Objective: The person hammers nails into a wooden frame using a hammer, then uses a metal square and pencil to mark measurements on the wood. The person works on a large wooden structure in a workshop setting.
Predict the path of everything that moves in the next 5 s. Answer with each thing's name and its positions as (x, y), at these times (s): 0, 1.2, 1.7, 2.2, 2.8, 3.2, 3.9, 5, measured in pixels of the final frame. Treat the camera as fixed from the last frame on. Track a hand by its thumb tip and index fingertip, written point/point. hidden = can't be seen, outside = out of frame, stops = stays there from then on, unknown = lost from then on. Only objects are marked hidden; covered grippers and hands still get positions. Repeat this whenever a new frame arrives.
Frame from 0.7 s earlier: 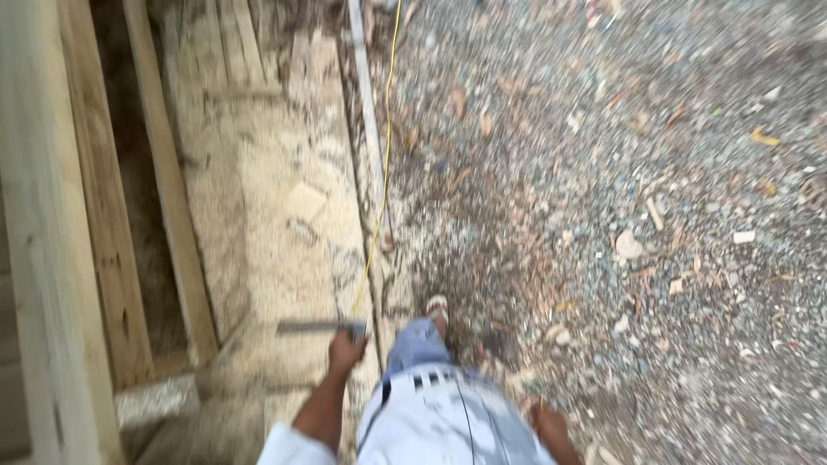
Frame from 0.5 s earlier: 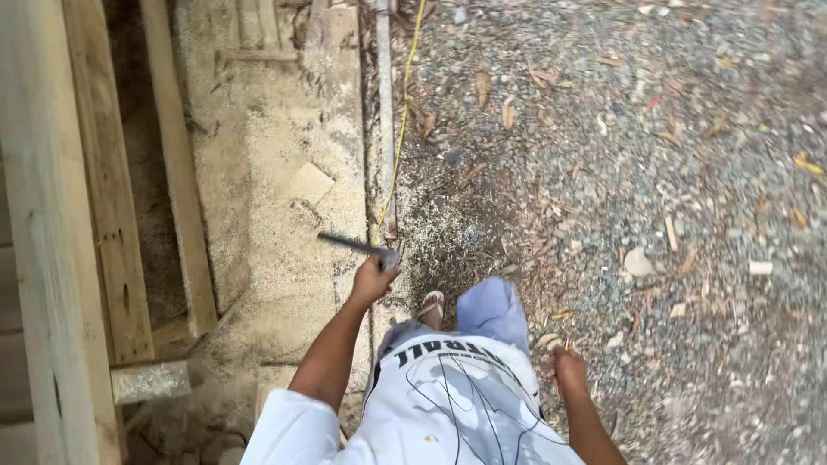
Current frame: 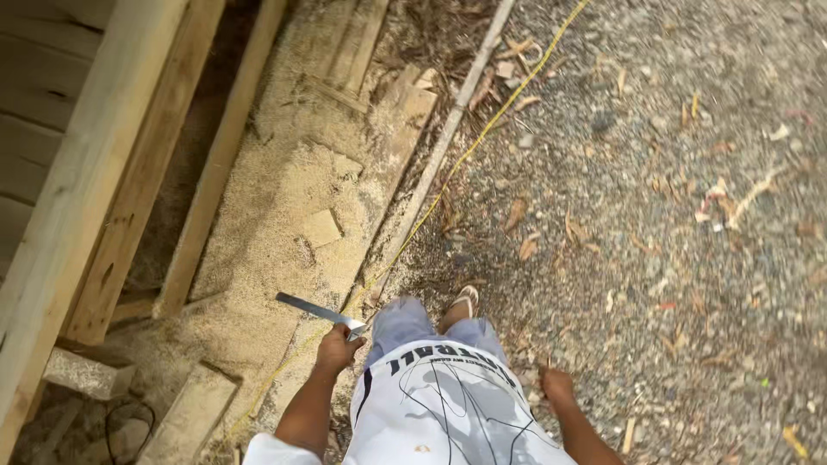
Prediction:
metal try square: (327, 314) outside outside outside outside outside outside outside
yellow pencil: (549, 363) outside outside outside outside outside outside outside
left hand: (365, 338)/(351, 336) outside outside outside outside outside outside outside
right hand: (533, 351)/(530, 368) outside outside outside outside outside outside outside

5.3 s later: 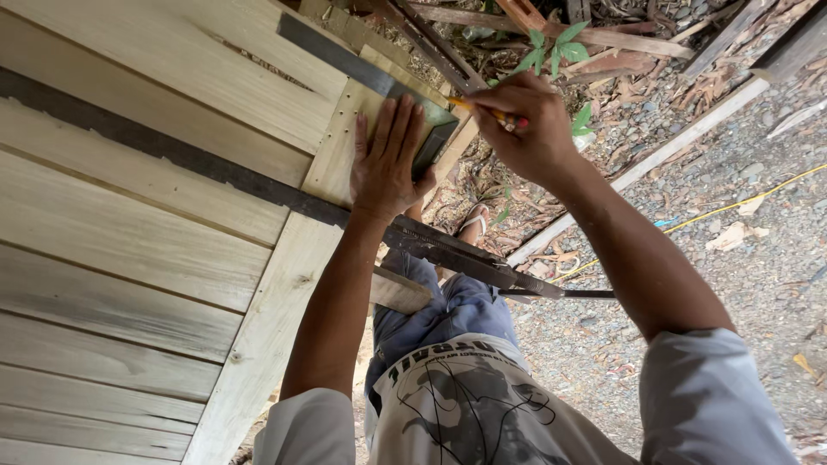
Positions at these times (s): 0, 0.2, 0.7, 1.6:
yellow pencil: (486, 112) (434, 86) (465, 115) (471, 151)
left hand: (433, 162)/(417, 105) (435, 165)/(418, 106) (433, 166)/(418, 107) (425, 187)/(408, 131)
right hand: (480, 105)/(472, 101) (427, 85)/(416, 72) (455, 110)/(446, 103) (447, 141)/(449, 147)

